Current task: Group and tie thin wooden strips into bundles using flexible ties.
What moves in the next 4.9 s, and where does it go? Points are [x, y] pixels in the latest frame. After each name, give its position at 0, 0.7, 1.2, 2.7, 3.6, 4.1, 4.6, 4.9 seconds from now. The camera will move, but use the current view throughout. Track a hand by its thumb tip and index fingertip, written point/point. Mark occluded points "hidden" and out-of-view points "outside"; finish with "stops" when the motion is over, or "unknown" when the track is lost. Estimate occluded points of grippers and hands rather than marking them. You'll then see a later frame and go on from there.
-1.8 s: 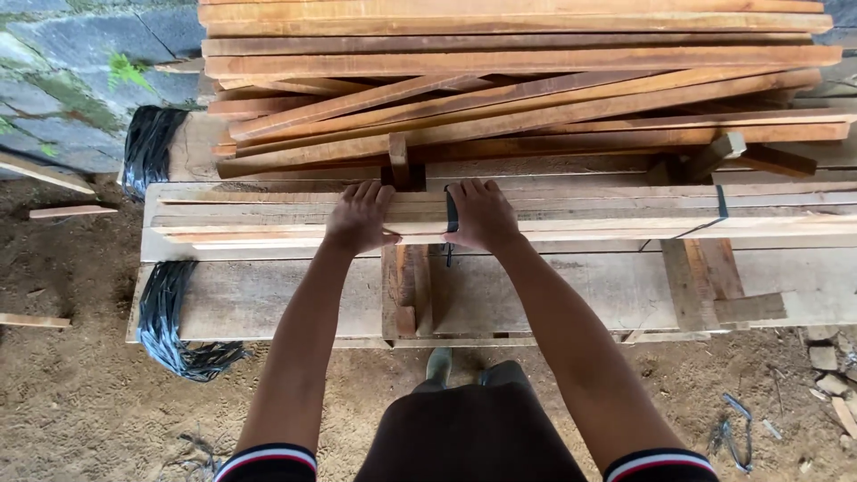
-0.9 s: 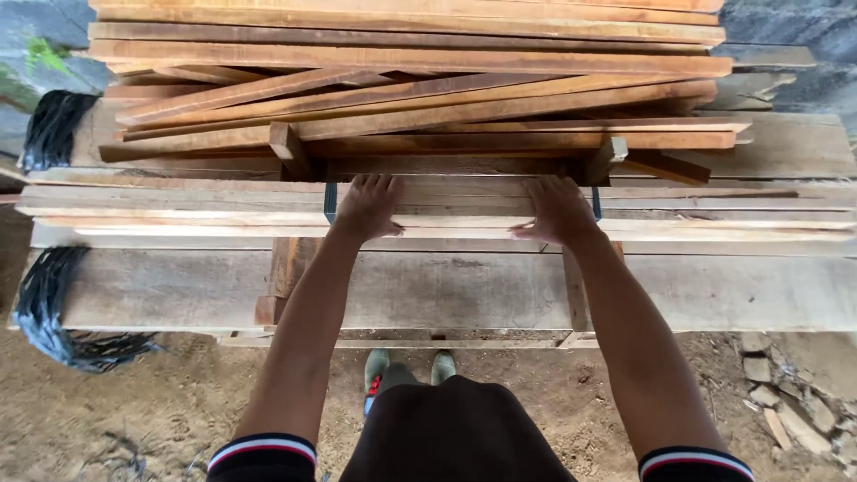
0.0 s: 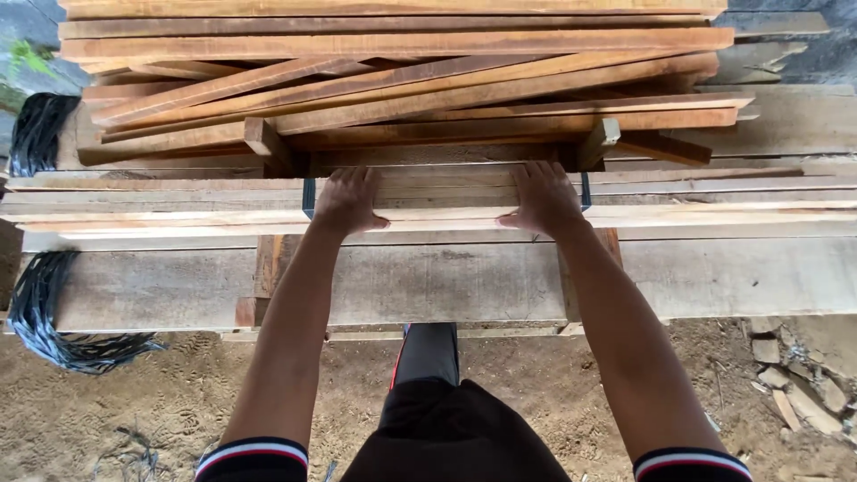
tied bundle of pale wooden strips: [442, 199] [439, 219] [440, 228] [434, 193] [437, 191] [436, 189] [439, 207] [435, 205]
left hand: [383, 224]/[376, 177] [379, 243]/[374, 202] [379, 250]/[377, 206] [427, 201]/[421, 167] [359, 229]/[374, 174] [356, 207]/[385, 178] [352, 236]/[379, 198] [346, 229]/[378, 181]
right hand: [501, 218]/[515, 176] [506, 240]/[520, 198] [512, 252]/[523, 210] [440, 205]/[450, 167] [519, 222]/[510, 175] [527, 221]/[512, 178] [533, 229]/[514, 190] [538, 222]/[515, 179]

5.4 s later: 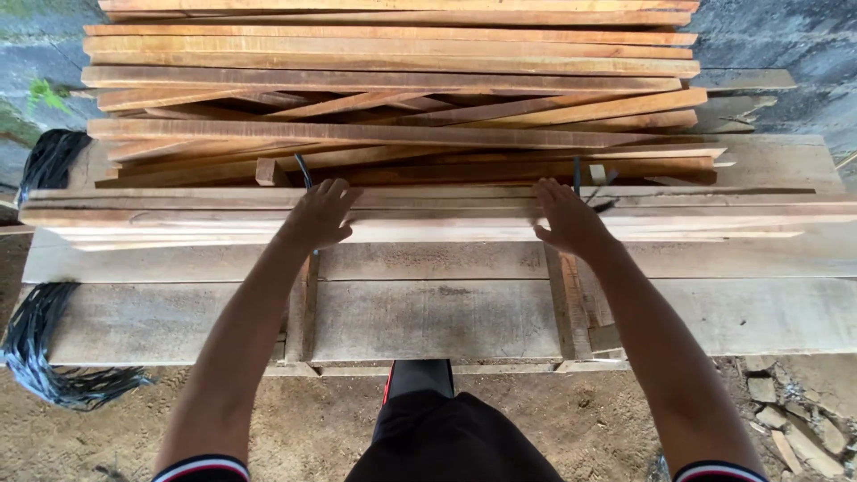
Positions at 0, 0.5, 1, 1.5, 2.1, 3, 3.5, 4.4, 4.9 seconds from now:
tied bundle of pale wooden strips: [439, 216] [446, 217] [443, 214] [442, 215] [442, 212] [442, 226] [443, 253] [450, 266] [440, 241]
left hand: [344, 228]/[350, 200] [438, 240]/[440, 186] [375, 240]/[375, 181] [401, 234]/[373, 197] [400, 228]/[373, 192] [399, 244]/[373, 205] [400, 271]/[375, 230] [404, 271]/[380, 239] [398, 226]/[388, 200]
right hand: [538, 230]/[536, 188] [447, 247]/[448, 189] [518, 238]/[519, 179] [503, 235]/[522, 194] [497, 234]/[520, 192] [501, 249]/[523, 210] [512, 275]/[529, 233] [512, 273]/[533, 230] [508, 244]/[521, 203]

